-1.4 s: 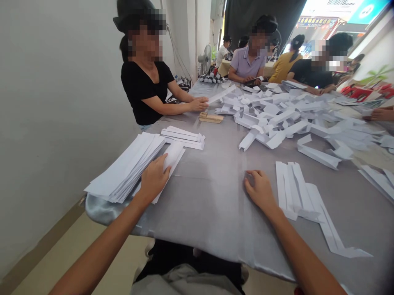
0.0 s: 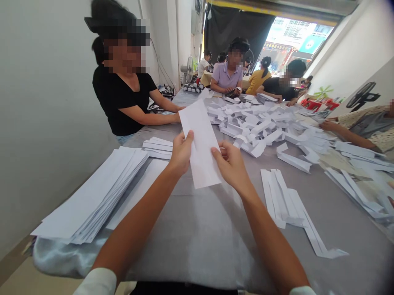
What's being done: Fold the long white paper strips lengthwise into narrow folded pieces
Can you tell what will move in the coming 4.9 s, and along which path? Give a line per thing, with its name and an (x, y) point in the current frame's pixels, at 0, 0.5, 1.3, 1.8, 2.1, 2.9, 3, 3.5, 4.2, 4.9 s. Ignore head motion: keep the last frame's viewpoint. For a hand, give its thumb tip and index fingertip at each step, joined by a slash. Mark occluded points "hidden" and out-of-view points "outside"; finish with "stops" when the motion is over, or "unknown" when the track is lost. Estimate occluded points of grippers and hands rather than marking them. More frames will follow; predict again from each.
long white paper strip: (201, 145) (199, 142) (204, 149) (198, 158) (198, 156) (198, 151) (198, 151) (199, 154) (195, 155) (195, 157)
long white paper strip: hidden (177, 124) (188, 137) (179, 150) (164, 173) (150, 179) (149, 178) (157, 182) (140, 187) (149, 187)
left hand: (197, 127)/(197, 132) (196, 128)/(196, 133) (204, 140)/(199, 123) (189, 147)/(177, 122) (181, 163)/(171, 141) (187, 168)/(182, 154) (186, 167)/(180, 155) (175, 169)/(165, 155) (183, 160)/(177, 153) unknown
right hand: (211, 147)/(210, 151) (209, 150)/(219, 163) (208, 153)/(205, 160) (204, 158)/(197, 161) (206, 157)/(200, 163) (210, 154)/(202, 155) (210, 154)/(202, 155) (209, 155)/(202, 158) (207, 158)/(201, 162) (206, 159)/(200, 164)

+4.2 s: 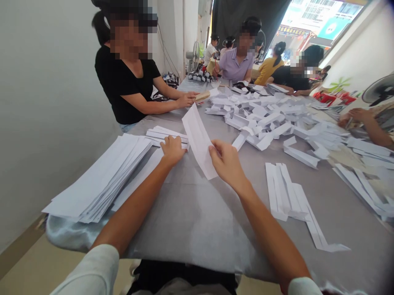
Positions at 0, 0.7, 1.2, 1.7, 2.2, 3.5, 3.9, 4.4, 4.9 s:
long white paper strip: (199, 143) (198, 144) (198, 145) (198, 128) (202, 137) (209, 168) (205, 169) (200, 174) (197, 176)
long white paper strip: (143, 174) (152, 174) (158, 174) (150, 166) stops
right hand: (211, 146)/(205, 151) (210, 148)/(203, 153) (209, 148)/(203, 152) (204, 151)/(199, 148) (209, 146)/(206, 133) (218, 134)/(220, 144) (217, 137)/(219, 139) (226, 136)/(223, 127) (226, 136)/(222, 125)

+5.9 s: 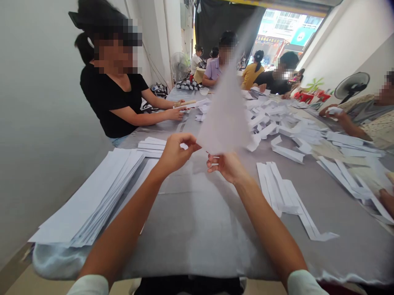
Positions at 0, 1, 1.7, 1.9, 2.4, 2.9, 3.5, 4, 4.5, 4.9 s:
long white paper strip: (227, 111) (187, 101) (183, 114) (175, 116) (170, 123) (186, 129) (183, 132) (188, 135) (185, 141) (193, 145)
left hand: (202, 145)/(198, 150) (208, 153)/(200, 156) (206, 153)/(202, 155) (205, 153)/(202, 154) stops
right hand: (212, 143)/(209, 152) (205, 146)/(205, 149) (205, 146)/(205, 153) (203, 148)/(204, 153) (203, 149)/(203, 153) (205, 148)/(204, 153) (206, 148)/(205, 153) (207, 150)/(205, 155) stops

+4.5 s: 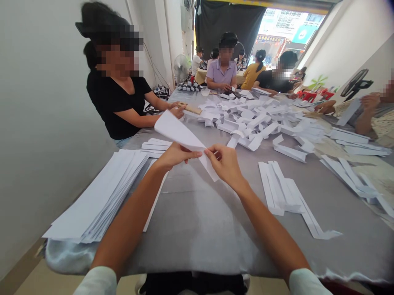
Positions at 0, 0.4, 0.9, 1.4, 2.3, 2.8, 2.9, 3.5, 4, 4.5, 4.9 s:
long white paper strip: (188, 141) (195, 145) (197, 148) (201, 150) (206, 160) (209, 165) (208, 166) (209, 170) (206, 175) (206, 181) (207, 181)
right hand: (206, 150)/(205, 157) (207, 150)/(205, 157) (205, 151)/(205, 157) (205, 151)/(204, 157) (206, 151)/(205, 160) (206, 150)/(207, 161) (205, 151)/(206, 161) (205, 148)/(204, 158) (203, 149)/(207, 161) (204, 149)/(209, 162) (204, 149)/(218, 161)

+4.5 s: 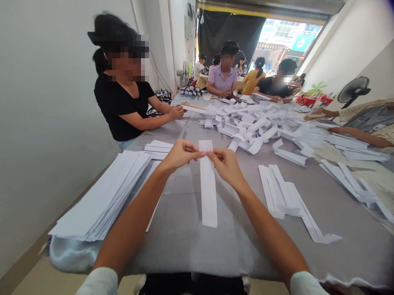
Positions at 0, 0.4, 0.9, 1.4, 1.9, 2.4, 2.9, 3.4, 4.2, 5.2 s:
long white paper strip: (208, 182) (208, 182) (202, 188) (196, 182) (200, 176) (197, 169) (203, 168) (204, 170) (208, 174) (195, 156)
left hand: (209, 155)/(199, 157) (210, 149)/(202, 152) (208, 144)/(201, 152) (203, 141)/(200, 150) (193, 130)/(194, 138) (213, 144)/(208, 146) (207, 140)/(209, 146) (204, 149)/(204, 142) (206, 138)/(200, 149) (193, 134)/(180, 129)
right hand: (206, 150)/(211, 164) (206, 150)/(219, 163) (208, 147)/(210, 161) (210, 145)/(209, 159) (206, 149)/(206, 158) (202, 152)/(202, 154) (207, 149)/(207, 146) (209, 150)/(207, 146) (209, 157)/(202, 141) (208, 157)/(210, 169)

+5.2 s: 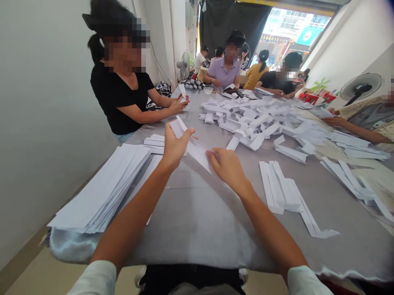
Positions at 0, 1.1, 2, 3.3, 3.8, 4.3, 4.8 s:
long white paper strip: (196, 150) (198, 147) (185, 156) (191, 166) (193, 175) (191, 175) (191, 167)
right hand: (209, 152)/(211, 164) (213, 150)/(217, 161) (216, 143)/(205, 146) (199, 152)/(209, 167) (201, 149)/(209, 165) (193, 158)/(203, 169) (197, 156)/(205, 169)

